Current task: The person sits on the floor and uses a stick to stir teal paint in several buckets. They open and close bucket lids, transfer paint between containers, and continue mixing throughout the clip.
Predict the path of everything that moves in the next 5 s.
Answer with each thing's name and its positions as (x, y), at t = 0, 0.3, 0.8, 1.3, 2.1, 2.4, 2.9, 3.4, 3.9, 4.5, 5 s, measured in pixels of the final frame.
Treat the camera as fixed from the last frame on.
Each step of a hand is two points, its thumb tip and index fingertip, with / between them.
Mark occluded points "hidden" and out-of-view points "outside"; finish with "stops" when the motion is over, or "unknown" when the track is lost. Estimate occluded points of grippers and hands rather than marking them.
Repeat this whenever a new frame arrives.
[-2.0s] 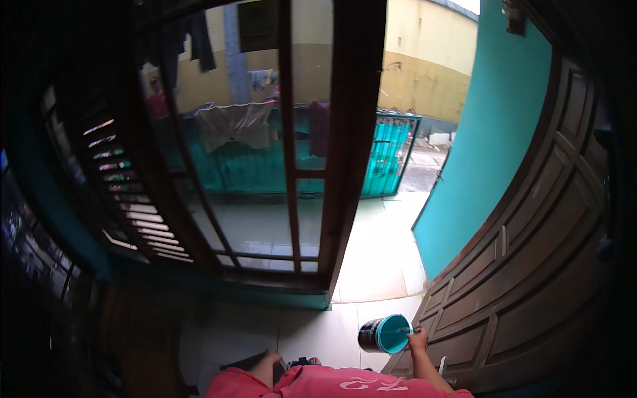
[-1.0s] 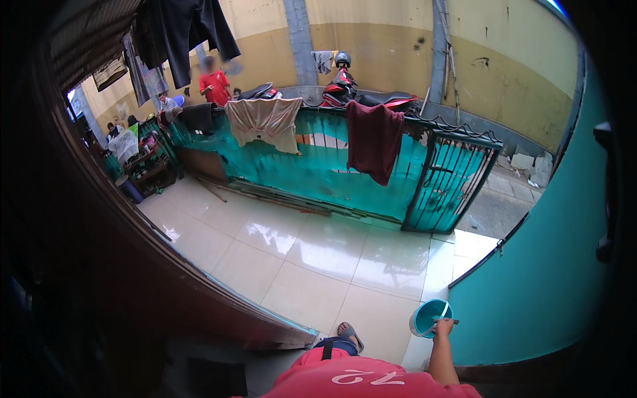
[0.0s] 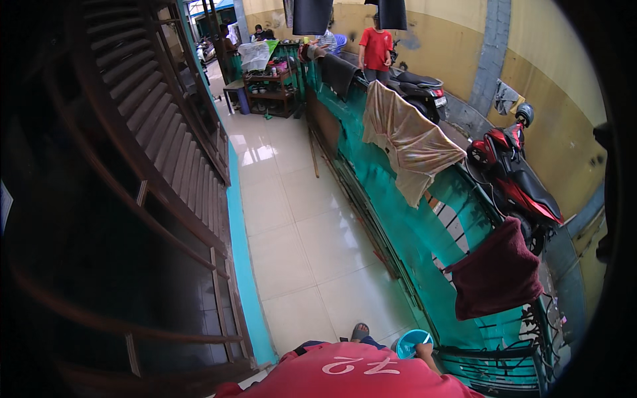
black paint bucket with white handle: (412, 345) (401, 280) (393, 232) (356, 175) (314, 119) (316, 125) (298, 113) (249, 92) (227, 87) (213, 91) (191, 98)
flat paint-coated stirring stick: (411, 337) (411, 278) hidden hidden (320, 111) (299, 104) (270, 94) (247, 88) (226, 83) (210, 88) (188, 96)
left hand: (271, 366)/(271, 369) (284, 349)/(285, 351) (277, 297)/(279, 301) (256, 191)/(256, 193) (257, 176)/(257, 180) (229, 127)/(229, 128) (239, 146)/(240, 148) (235, 129)/(236, 131) (224, 129)/(226, 129) (238, 114)/(239, 114) (218, 123)/(219, 125)
right hand: (415, 346)/(419, 345) (414, 284)/(416, 281) (405, 234)/(411, 232) (378, 199)/(385, 199) (330, 118)/(331, 118) (323, 123)/(325, 124) (300, 114)/(303, 114) (255, 90)/(256, 89) (232, 83)/(233, 82) (213, 92)/(214, 91) (192, 94)/(192, 95)

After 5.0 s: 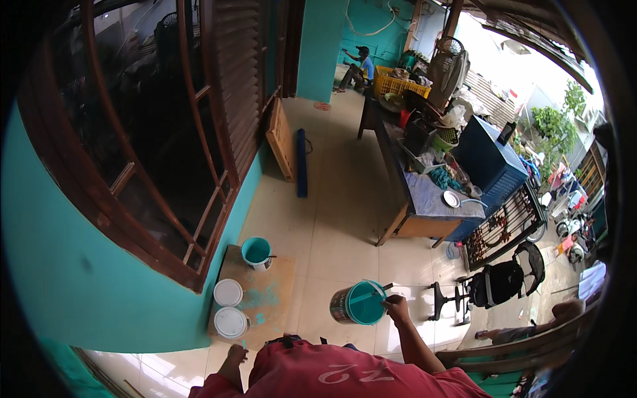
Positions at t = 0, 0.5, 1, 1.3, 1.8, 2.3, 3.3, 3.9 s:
black paint bucket with white handle: (358, 303) (330, 281) (283, 288) (268, 292) stops
flat paint-coated stirring stick: (371, 294) (335, 270) (281, 281) (263, 284) stops
left hand: (248, 351)/(246, 352) (243, 388)/(239, 386) outside outside (247, 318)/(224, 311) (245, 298)/(220, 284) (239, 301)/(212, 291) (222, 300)/(217, 301)
right hand: (381, 304)/(383, 304) (334, 282)/(335, 281) (286, 301)/(289, 299) (278, 308)/(278, 304) (317, 322)/(314, 311) (310, 331)/(306, 322) stops

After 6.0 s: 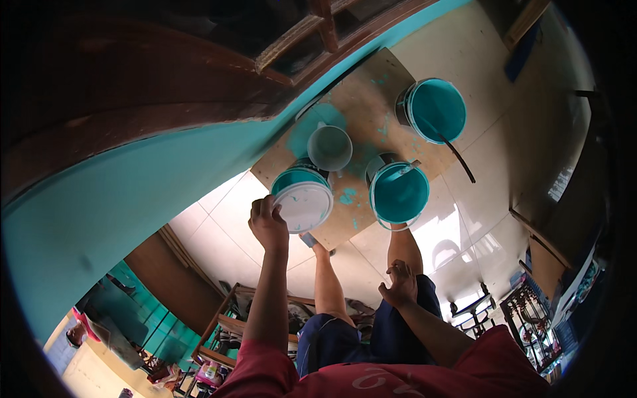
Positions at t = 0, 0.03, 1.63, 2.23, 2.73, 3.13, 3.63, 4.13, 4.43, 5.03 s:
flat paint-coated stirring stick: (403, 171) (403, 171) (403, 171) (403, 171) (402, 176) (404, 204) (421, 229) (316, 205) (299, 199) (315, 207)
white bucket lid with teal underside: (304, 207) (304, 208) (349, 233) (345, 218) stops
left hand: (278, 208)/(273, 199) (278, 211)/(275, 203) (356, 253)/(337, 238) (336, 282)/(317, 268) (356, 320)/(335, 297) (333, 319)/(318, 298) (313, 315)/(300, 293) (322, 312)/(310, 289) (328, 312)/(319, 291) (334, 315)/(323, 294)
right hand: (383, 284)/(390, 274) (383, 284)/(390, 274) (385, 294)/(389, 284) (406, 273)/(409, 267) (412, 170)/(414, 160) (413, 209)/(416, 202) (442, 264)/(445, 259) (333, 219)/(334, 217) (316, 206)/(315, 200) (326, 220)/(328, 220)

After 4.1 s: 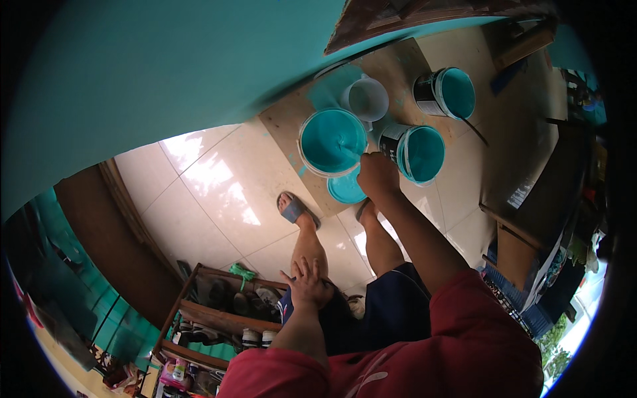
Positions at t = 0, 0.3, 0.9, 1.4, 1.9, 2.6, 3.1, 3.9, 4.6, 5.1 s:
flat paint-coated stirring stick: (351, 151) (329, 144) (347, 154) (346, 151) (328, 147) (314, 158) (312, 158) (353, 135) (354, 150) (325, 155)
left hand: (329, 285)/(313, 260) (336, 284)/(322, 261) (341, 288)/(325, 266) unknown
right hand: (365, 169)/(365, 167) (343, 156)/(341, 150) (350, 173)/(351, 174) (363, 161)/(360, 156) (341, 166)/(336, 155) (317, 194)/(329, 169) (319, 168)/(326, 168) (353, 135)/(355, 132) (361, 151)/(362, 149) (321, 159)/(322, 157)

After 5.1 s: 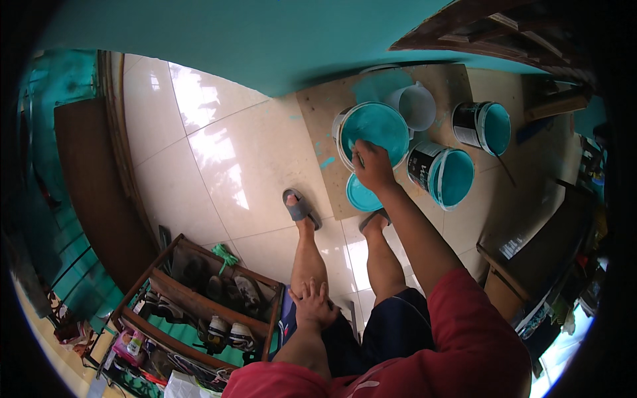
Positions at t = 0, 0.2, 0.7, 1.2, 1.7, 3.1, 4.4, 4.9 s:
flat paint-coated stirring stick: (355, 152) (372, 171) (386, 152) (369, 126) (371, 157) (383, 128) (413, 173) (432, 196)
right hand: (355, 154)/(357, 152) (374, 174)/(376, 172) (392, 176)/(390, 170) (368, 129)/(371, 126) (363, 180)/(361, 167) (385, 127)/(386, 124) (441, 202)/(443, 198) (458, 238)/(462, 233)

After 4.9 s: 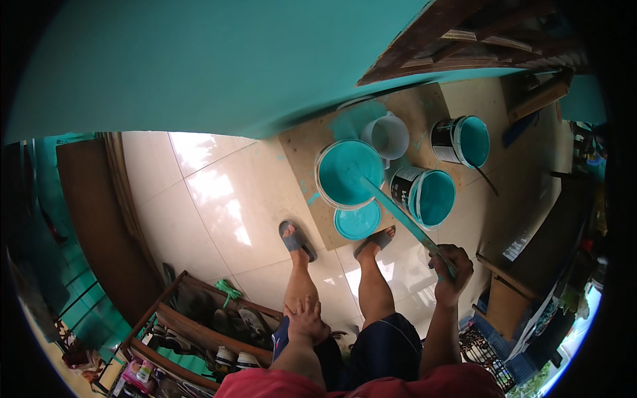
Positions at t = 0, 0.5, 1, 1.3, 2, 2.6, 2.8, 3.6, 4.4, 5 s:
flat paint-coated stirring stick: (406, 221) (379, 171) (357, 200) (371, 170) (363, 194) (368, 165) (370, 184) (369, 159) (362, 158) (358, 158)
right hand: (434, 256)/(439, 252) (385, 174)/(388, 172) (361, 204)/(365, 202) (382, 172)/(384, 168) (371, 197)/(374, 194) (384, 183)/(379, 177) (381, 202)/(379, 197) (389, 170)/(389, 168) (377, 169)/(376, 167) (364, 166)/(366, 164)

